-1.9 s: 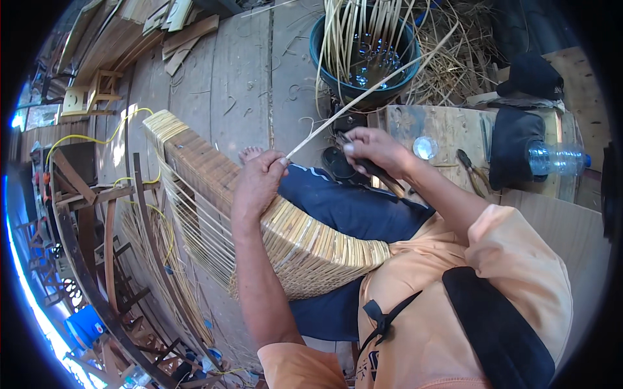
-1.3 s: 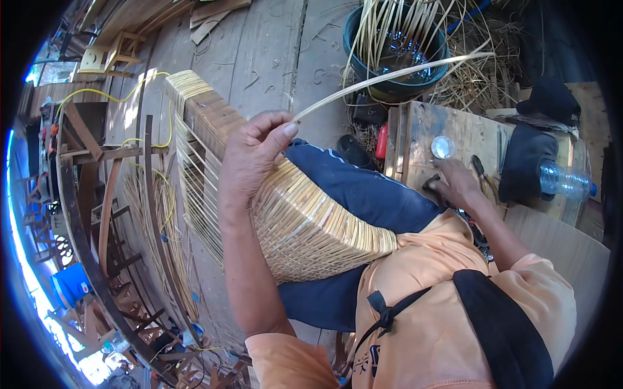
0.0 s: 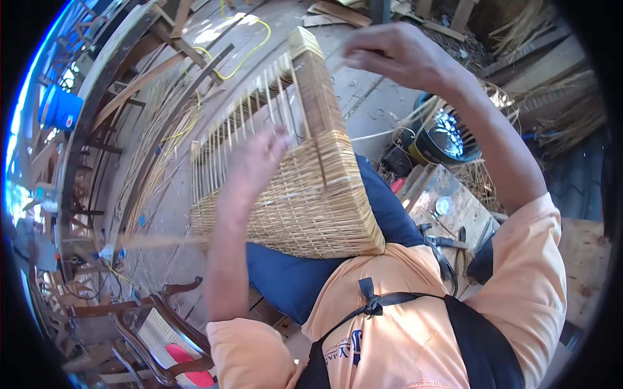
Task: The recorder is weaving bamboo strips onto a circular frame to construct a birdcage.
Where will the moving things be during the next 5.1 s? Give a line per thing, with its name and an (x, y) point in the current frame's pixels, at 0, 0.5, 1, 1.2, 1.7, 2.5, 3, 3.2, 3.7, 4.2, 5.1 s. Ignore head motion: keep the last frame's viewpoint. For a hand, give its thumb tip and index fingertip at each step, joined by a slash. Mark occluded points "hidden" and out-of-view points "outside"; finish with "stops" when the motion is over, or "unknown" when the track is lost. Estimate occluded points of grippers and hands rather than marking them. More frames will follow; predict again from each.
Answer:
long thin bamboo strip: (165, 240) (382, 200) (386, 154) (388, 142) (349, 153) (367, 110) (348, 131) (348, 133) (335, 108) (348, 105) (337, 119)
left hand: (294, 139)/(284, 132) (297, 268)/(303, 276) (283, 216)/(285, 226) (273, 210)/(275, 217) (254, 230)/(258, 230) (319, 150)/(317, 151) (304, 159)/(303, 171) (323, 154)/(318, 163) (293, 126)/(294, 130) (307, 122)/(306, 117) (304, 125)/(301, 124)
right hand: (360, 57)/(358, 51) (480, 78)/(484, 77) (502, 79)/(504, 81) (496, 84)/(499, 84) (466, 77)/(469, 74) (427, 95)/(429, 88) (393, 122)/(393, 119) (372, 136)/(375, 133) (390, 97)/(404, 102) (384, 111)/(398, 115) (372, 115)/(387, 118)

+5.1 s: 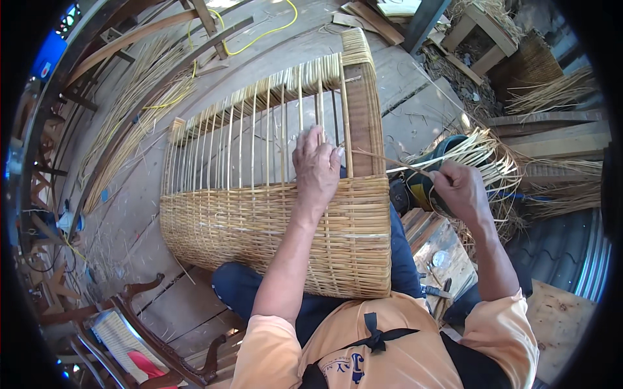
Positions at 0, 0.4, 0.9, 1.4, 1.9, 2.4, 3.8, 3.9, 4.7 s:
long thin bamboo strip: (385, 159) (364, 157) (352, 145) (352, 158) (338, 162) (322, 158) (340, 154) (331, 157) (346, 161)
left hand: (336, 150)/(330, 145) (332, 163)/(313, 134) (300, 150)/(297, 149) (312, 151)/(302, 154) (278, 154)/(270, 150) (249, 155)/(245, 158) (188, 187)/(188, 195) (164, 207)/(155, 208) (149, 213)/(149, 211)
right hand: (432, 173)/(443, 180) (398, 165)/(412, 172) (395, 152)/(409, 164) (390, 155)/(405, 167) (400, 165)/(411, 171) (399, 163)/(409, 164) (515, 166)/(514, 157) (516, 165)/(516, 156) (473, 154)/(475, 146)

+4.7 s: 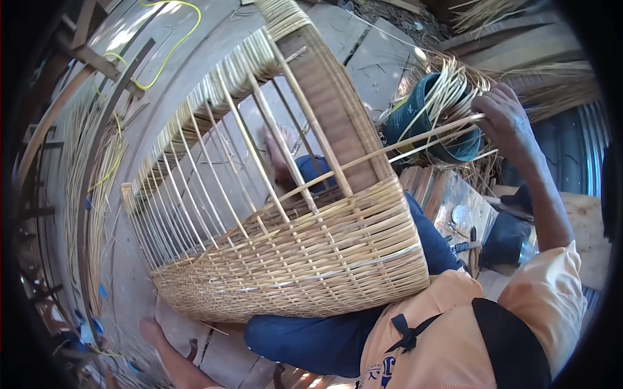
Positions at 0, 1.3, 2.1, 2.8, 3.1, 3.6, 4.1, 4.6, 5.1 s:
wooden frame with woven bamboo: (277, 209) (277, 209) (277, 209) (277, 209) (222, 195) (228, 196) (247, 191) (253, 218) (280, 221)
long thin bamboo strip: (326, 176) (329, 163) (318, 187) (395, 154) (395, 154) (392, 155) (393, 156) (241, 231) (261, 228)
left hand: (152, 308)/(150, 304) (177, 242)/(179, 251) (147, 203)/(138, 201) (388, 155)/(378, 160) (391, 159)/(384, 169) (395, 156)/(377, 187) (381, 155)/(365, 197) (189, 237)/(187, 229) (186, 249)/(188, 256)
right hand: (482, 115)/(482, 106) (420, 154)/(411, 170) (425, 185)/(415, 200) (410, 179)/(391, 142) (391, 210)/(378, 151) (389, 227)/(385, 155) (390, 226)/(392, 152) (387, 234)/(382, 170) (400, 232)/(398, 172)

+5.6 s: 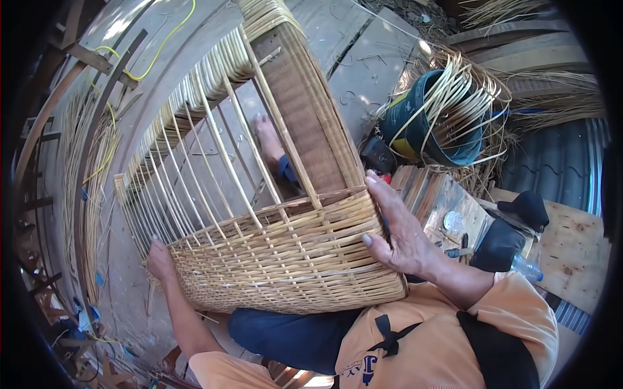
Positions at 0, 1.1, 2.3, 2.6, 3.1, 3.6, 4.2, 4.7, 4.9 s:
wooden frame with woven bamboo: (268, 204) (246, 213) (246, 213) (246, 213) (246, 213) (246, 213) (246, 213) (246, 213) (247, 200)
long thin bamboo strip: (253, 214) (185, 206) (189, 243) (186, 250) (174, 262) (165, 264) (162, 258) (141, 266) (141, 266)
knife with dark wrapped handle: (456, 253) (441, 239) (352, 166) (278, 196) (242, 257) (223, 273) (198, 248) (317, 149) (328, 200)
left hand: (155, 236)/(158, 246) (145, 250)/(146, 255) (168, 248)/(177, 246) (172, 251)/(179, 249) (175, 248)/(172, 242) (177, 245)/(174, 240) (179, 243)/(177, 238) (282, 230)/(266, 209) (275, 229)/(264, 211)
right hand: (368, 238)/(371, 180) (448, 240)/(447, 232) (403, 124)/(375, 123) (311, 153)/(323, 172) (261, 214)/(275, 231) (228, 252)/(248, 255) (199, 238)/(225, 243) (340, 125)/(334, 120) (326, 166)/(323, 171)

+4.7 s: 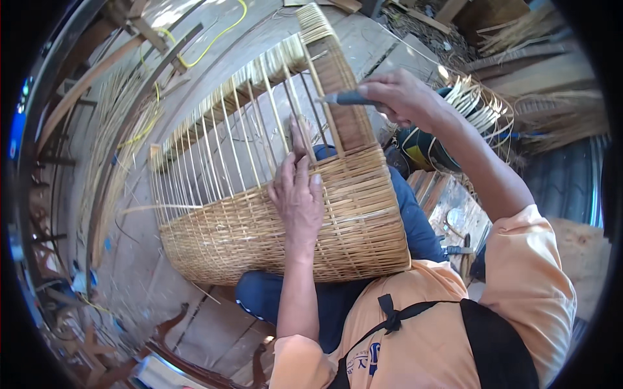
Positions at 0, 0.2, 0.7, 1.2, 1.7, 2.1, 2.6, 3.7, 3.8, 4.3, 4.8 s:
wooden frame with woven bamboo: (282, 180) (281, 174) (276, 164) (273, 144) (278, 142) (269, 146) (262, 188) (246, 215) (267, 218) (245, 223) (246, 192)
knife with dark wrapped handle: (349, 98) (349, 134) (404, 94) (409, 124) (404, 144) (410, 149) (389, 190) hidden hidden (351, 202) (358, 182)
left hand: (314, 177)/(304, 161) (309, 175)/(302, 164) (320, 161)/(308, 145) (354, 137)/(351, 134) (362, 125)/(357, 132) (355, 132)/(347, 135) (262, 224)/(243, 220) (242, 279)/(240, 275) (327, 308)/(324, 308) (366, 319)/(371, 308) (211, 284)/(222, 270)
right hand: (363, 93)/(360, 96) (353, 116)/(351, 127) (420, 88)/(408, 96) (427, 138)/(413, 138) (416, 155)/(409, 171) (420, 162)/(406, 167) (388, 200)/(380, 210) (382, 214)/(369, 213) (400, 216)/(384, 217) (343, 213)/(335, 219) (369, 202)/(357, 200)

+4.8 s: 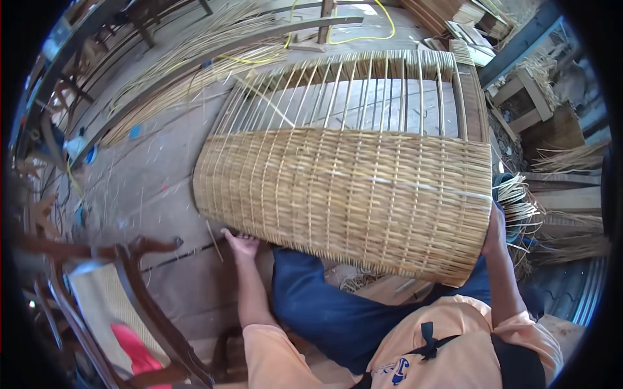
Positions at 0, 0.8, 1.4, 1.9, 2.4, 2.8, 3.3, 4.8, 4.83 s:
wooden frame with woven bamboo: (346, 156) (317, 174) (288, 179) (301, 229) (307, 225) stops
long thin bamboo strip: (268, 102) (268, 102) (268, 102) (268, 102) (268, 102) (201, 205) (325, 46) (337, 174) (332, 179)
knife with dark wrapped handle: (474, 185) (451, 191) (428, 192) (423, 189) (494, 245) (496, 258) hidden hidden hidden
left hand: (222, 229)/(241, 225) (175, 254)/(188, 236) (186, 338)/(182, 301) (388, 381)/(368, 365) (465, 387)/(450, 366) unknown
right hand: (488, 195)/(473, 195) (451, 186)/(443, 196) (423, 202)/(427, 202) (418, 198)/(421, 200) (500, 247)/(490, 253) (495, 257)/(494, 247) (479, 109)/(474, 100) (441, 158)/(436, 159) (438, 162)/(433, 163)

